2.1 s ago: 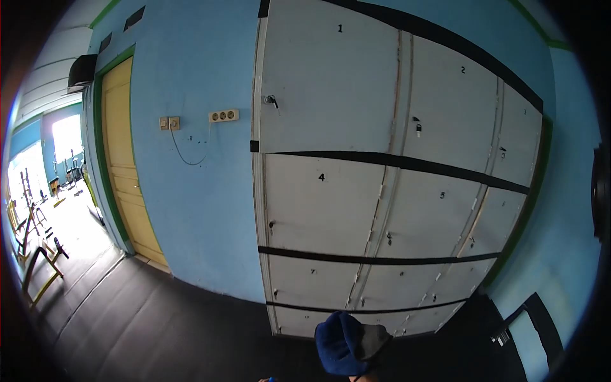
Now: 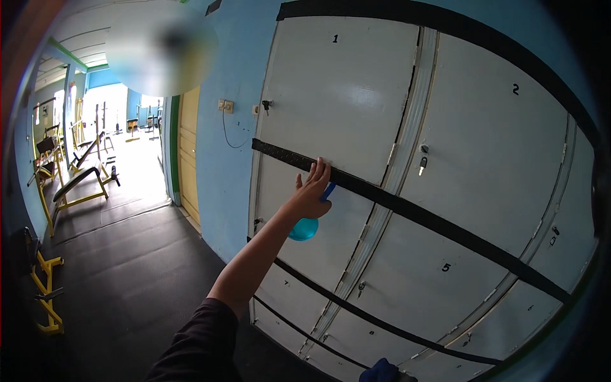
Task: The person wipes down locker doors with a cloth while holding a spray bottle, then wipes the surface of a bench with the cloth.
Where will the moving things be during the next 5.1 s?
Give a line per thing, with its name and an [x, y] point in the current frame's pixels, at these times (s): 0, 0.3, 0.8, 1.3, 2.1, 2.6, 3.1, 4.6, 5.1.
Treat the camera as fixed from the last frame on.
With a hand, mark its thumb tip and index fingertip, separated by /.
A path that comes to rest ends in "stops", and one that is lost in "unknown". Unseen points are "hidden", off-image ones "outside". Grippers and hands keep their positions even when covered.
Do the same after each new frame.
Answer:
blue spray bottle: [307, 222] [350, 248] [479, 249] [464, 288] [377, 359] outside outside outside [367, 380]
blue and grey cloth: [384, 372] outside outside outside outside outside outside outside outside
left hand: [326, 207]/[328, 164] [366, 226]/[371, 173] [500, 214]/[495, 204] [487, 260]/[478, 250] [390, 346]/[388, 341] [350, 374]/[347, 371] [338, 381]/[335, 380] outside [384, 379]/[400, 368]
right hand: [378, 372]/[377, 378] [383, 381]/outside outside outside outside outside outside outside outside

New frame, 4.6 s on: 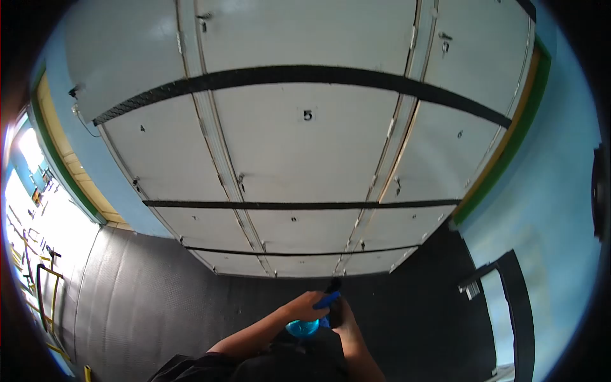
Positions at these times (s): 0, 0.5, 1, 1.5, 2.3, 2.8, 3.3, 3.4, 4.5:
blue spray bottle: [307, 322] [290, 277] [325, 328] [231, 229] [209, 135] [201, 142] [186, 157] [186, 158] [198, 147]
blue and grey cloth: [331, 308] [332, 273] [313, 297] [373, 191] outside outside outside outside outside
left hand: [328, 312]/[329, 298] [308, 268]/[320, 248] [358, 324]/[373, 306] [248, 217]/[264, 190] [219, 118]/[225, 86] [214, 120]/[224, 91] [197, 137]/[204, 104] [196, 138]/[205, 105] [204, 136]/[215, 105]
right hand: [342, 293]/[327, 296] [356, 283]/[352, 281] [339, 273]/[324, 272] [386, 182]/[376, 171] unknown

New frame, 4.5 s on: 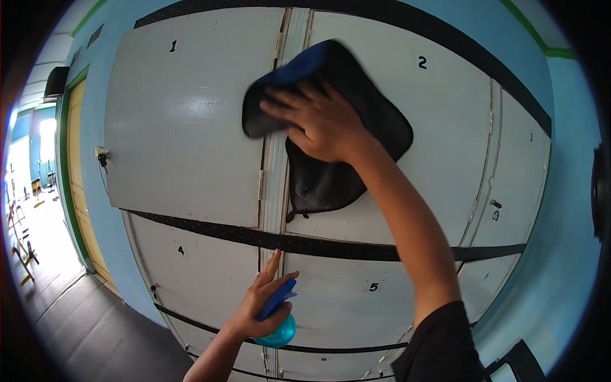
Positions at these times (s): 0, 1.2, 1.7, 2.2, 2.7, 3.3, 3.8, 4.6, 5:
blue spray bottle: [276, 321] [257, 346] [269, 360] [256, 369] [248, 374] hidden hidden outside outside
blue and grey cloth: [329, 124] [305, 229] [405, 257] [385, 287] [313, 299] [400, 310] [284, 291] [404, 340] [322, 326]
left hand: [284, 311]/[297, 277] [260, 337]/[276, 302] [269, 354]/[282, 323] [256, 364]/[270, 337] [249, 368]/[260, 339] unknown
right hand: [292, 125]/[282, 97] [272, 229]/[288, 192] [384, 266]/[398, 238] [366, 269]/[379, 266] [300, 309]/[303, 286] [404, 307]/[403, 298] [258, 295]/[282, 272] [383, 338]/[403, 327] [300, 331]/[326, 317]

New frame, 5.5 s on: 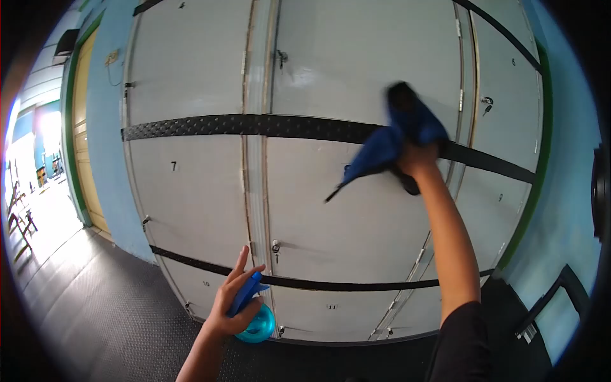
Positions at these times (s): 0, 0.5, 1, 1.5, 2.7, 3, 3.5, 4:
blue spray bottle: [253, 315] [241, 329] [257, 337] [263, 335] [261, 336] [258, 334] [261, 341] [266, 338]
blue and grey cloth: [399, 141] [310, 114] [374, 185] [371, 206] [276, 281] [285, 287] [381, 306] [283, 302]
left hand: [254, 304]/[262, 269] [239, 320]/[240, 288] [252, 329]/[254, 304] [262, 329]/[263, 304] [260, 330]/[262, 305] [256, 329]/[259, 304] [257, 336]/[263, 312] [264, 335]/[269, 314]
right hand: [385, 142]/[392, 116] [284, 124]/[290, 107] [363, 193]/[356, 161] [340, 216]/[364, 189] [266, 286]/[271, 270] [279, 295]/[278, 286] [371, 306]/[372, 295] [281, 299]/[275, 292]

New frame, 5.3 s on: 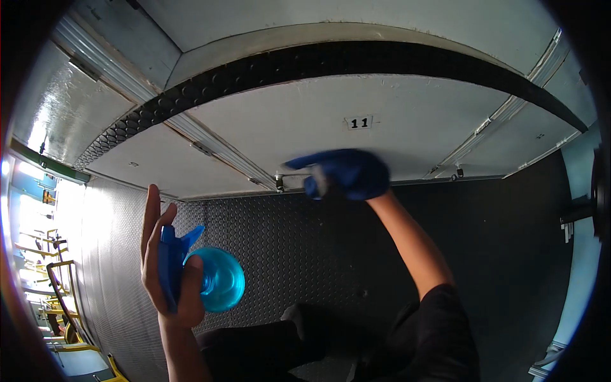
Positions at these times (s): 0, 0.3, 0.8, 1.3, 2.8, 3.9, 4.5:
blue spray bottle: [202, 275] [215, 273] [217, 291] [214, 304] outside hidden hidden
blue and grey cloth: [342, 174] [411, 176] [312, 188] [340, 189] hidden hidden hidden
left hand: [195, 259]/[168, 207] [211, 259]/[185, 210] [210, 288]/[168, 233] [219, 306]/[183, 256] outside unknown
right hand: [321, 180]/[303, 166] [416, 167]/[413, 177] [306, 181]/[295, 179] [324, 177]/[328, 170] unknown

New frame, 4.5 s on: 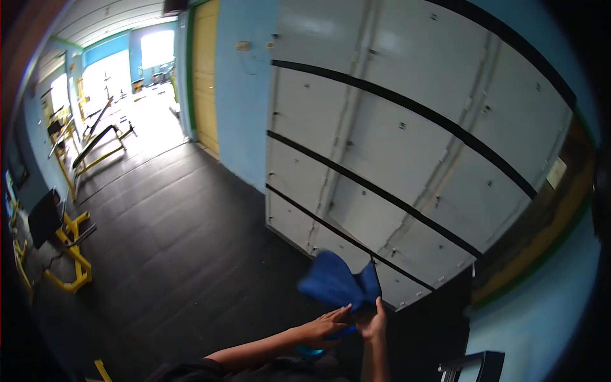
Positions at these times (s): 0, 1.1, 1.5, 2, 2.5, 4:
blue spray bottle: [316, 346] [459, 282] [505, 181] [505, 197] [470, 243] [397, 312]
blue and grey cloth: [340, 284] [481, 269] [520, 262] [501, 291] [509, 295] [457, 324]
left hand: [340, 340]/[354, 324] [472, 275]/[478, 265] [514, 167]/[513, 164] [512, 183]/[510, 179] [475, 231]/[475, 227] [401, 303]/[400, 302]
right hand: [381, 300]/[365, 298] [486, 260]/[483, 258] [522, 251]/[524, 250] [507, 285]/[507, 286] [507, 284]/[506, 284] [458, 322]/[464, 320]

